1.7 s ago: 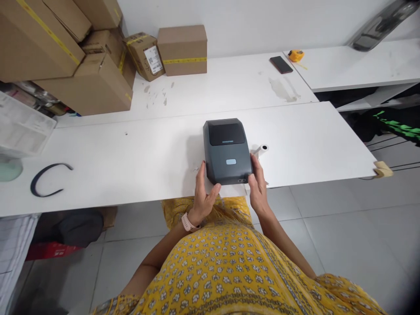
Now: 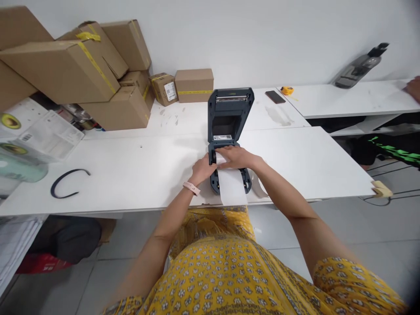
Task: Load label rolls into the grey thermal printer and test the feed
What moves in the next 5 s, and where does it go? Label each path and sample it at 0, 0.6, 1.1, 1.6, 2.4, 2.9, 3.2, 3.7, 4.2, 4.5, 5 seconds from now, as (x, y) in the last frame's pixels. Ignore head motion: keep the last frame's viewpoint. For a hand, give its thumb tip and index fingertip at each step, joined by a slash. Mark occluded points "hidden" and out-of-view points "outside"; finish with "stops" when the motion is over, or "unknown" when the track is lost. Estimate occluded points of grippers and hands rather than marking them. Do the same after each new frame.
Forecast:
large white label roll: (224, 158) (227, 159) (262, 142) (251, 144) stops
small white label roll: hidden hidden hidden hidden hidden hidden (235, 159) (225, 165) stops
left hand: (213, 165)/(213, 158) (213, 165)/(213, 157) (213, 165)/(214, 159) (212, 165)/(214, 158) (212, 165)/(213, 156) (213, 165)/(214, 156) (213, 165)/(214, 156) (215, 165)/(212, 156) (215, 171)/(220, 155) (232, 177)/(231, 175) (234, 188)/(235, 190)
right hand: (219, 165)/(214, 151) (228, 168)/(216, 149) (268, 149)/(258, 130) (252, 147)/(246, 135) (261, 175)/(259, 167) unknown

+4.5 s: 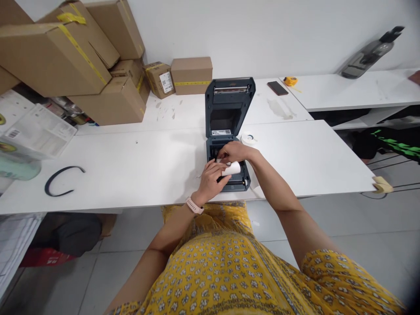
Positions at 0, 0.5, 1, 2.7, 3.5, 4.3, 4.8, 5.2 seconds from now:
grey thermal label printer: (227, 137) (227, 137) (226, 138) (228, 159) (227, 159) (227, 158) (231, 155) (227, 142)
left hand: (230, 175)/(230, 172) (233, 185)/(234, 187) (234, 193)/(238, 193) (230, 190)/(232, 178) (234, 192)/(229, 207) (222, 187)/(209, 167) (209, 172)/(204, 153) (212, 161)/(206, 153)
right hand: (223, 162)/(218, 160) (222, 159)/(222, 159) (247, 81)/(241, 67) (247, 185)/(235, 171) (248, 181)/(236, 172) (238, 174)/(231, 170) (259, 165)/(256, 135) (252, 86)/(260, 54)

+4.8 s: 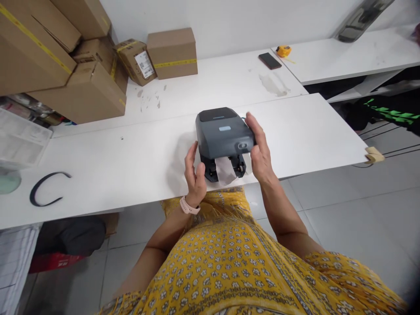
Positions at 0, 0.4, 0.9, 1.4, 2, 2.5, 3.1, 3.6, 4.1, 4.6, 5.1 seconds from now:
grey thermal label printer: (223, 143) (218, 129) (218, 124) stops
large white label roll: (244, 121) (244, 121) (244, 121) (244, 121) (244, 121) (244, 121) (244, 121) (242, 126) (229, 135) (215, 145) (215, 143)
small white label roll: (223, 163) (223, 163) (223, 163) (219, 151) (278, 137) (257, 144) stops
left hand: (201, 164)/(194, 144) (204, 151)/(197, 143) (211, 149)/(198, 130) (205, 151)/(195, 131) stops
right hand: (252, 152)/(247, 117) (239, 56)/(245, 12) (220, 111)/(212, 112) (216, 152)/(212, 150) (278, 142)/(272, 132) (255, 148)/(250, 137) (259, 136)/(252, 126) (243, 134)/(237, 119) unknown

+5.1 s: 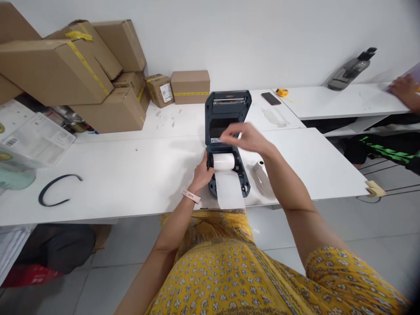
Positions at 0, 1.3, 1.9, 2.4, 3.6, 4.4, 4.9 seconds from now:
grey thermal label printer: (226, 146) (230, 166) (228, 162) (229, 166) (228, 166) (229, 166) (235, 156)
left hand: (212, 169)/(205, 150) (251, 169)/(246, 145) (257, 173)/(247, 147) (224, 209)/(222, 221) (204, 187)/(209, 187) (216, 193)/(209, 174) (203, 161)/(198, 151)
right hand: (221, 141)/(220, 139) (247, 158)/(238, 151) (237, 159)/(232, 148) (247, 175)/(246, 160) (242, 175)/(231, 178) (246, 188)/(250, 169) (243, 140)/(260, 108)

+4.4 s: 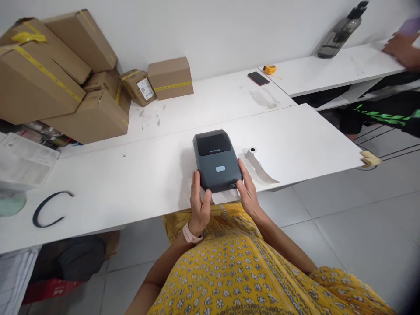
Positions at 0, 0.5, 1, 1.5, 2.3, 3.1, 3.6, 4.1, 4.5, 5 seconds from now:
grey thermal label printer: (217, 161) (217, 151) (212, 141) stops
large white label roll: hidden (214, 155) (214, 155) (212, 154) (237, 138) (241, 133) stops
small white label roll: (251, 153) (251, 153) (251, 153) (251, 153) (251, 153) (251, 153) (249, 154) (212, 162) stops
left hand: (208, 191)/(198, 172) (189, 159)/(184, 150) (202, 163)/(195, 153) unknown
right hand: (237, 181)/(239, 160) (222, 134)/(236, 94) (205, 78)/(209, 59) (211, 163)/(203, 147) (243, 147)/(223, 123) (238, 139)/(238, 123) (252, 159)/(247, 153) (213, 164)/(208, 160) (213, 164)/(213, 166) (211, 165)/(213, 165)

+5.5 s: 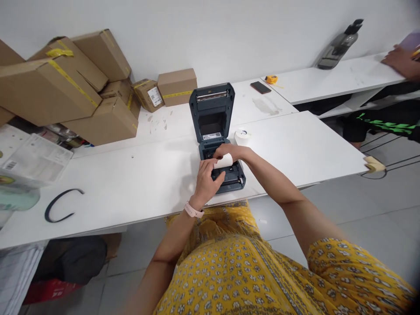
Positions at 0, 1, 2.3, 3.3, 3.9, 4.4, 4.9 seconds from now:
grey thermal label printer: (216, 140) (218, 142) (221, 160) (220, 160) (221, 161) (220, 148) (217, 142)
left hand: (220, 172)/(221, 164) (230, 195)/(234, 196) (227, 195)/(222, 182) (223, 195)/(226, 213) (212, 188)/(203, 170) (203, 161)/(198, 153) (209, 162)/(201, 151)
right hand: (217, 165)/(219, 165) (228, 80)/(214, 88) (244, 187)/(234, 174) (234, 180)/(224, 170) (243, 178)/(237, 161) (235, 123)/(236, 94) (221, 110)/(220, 93)

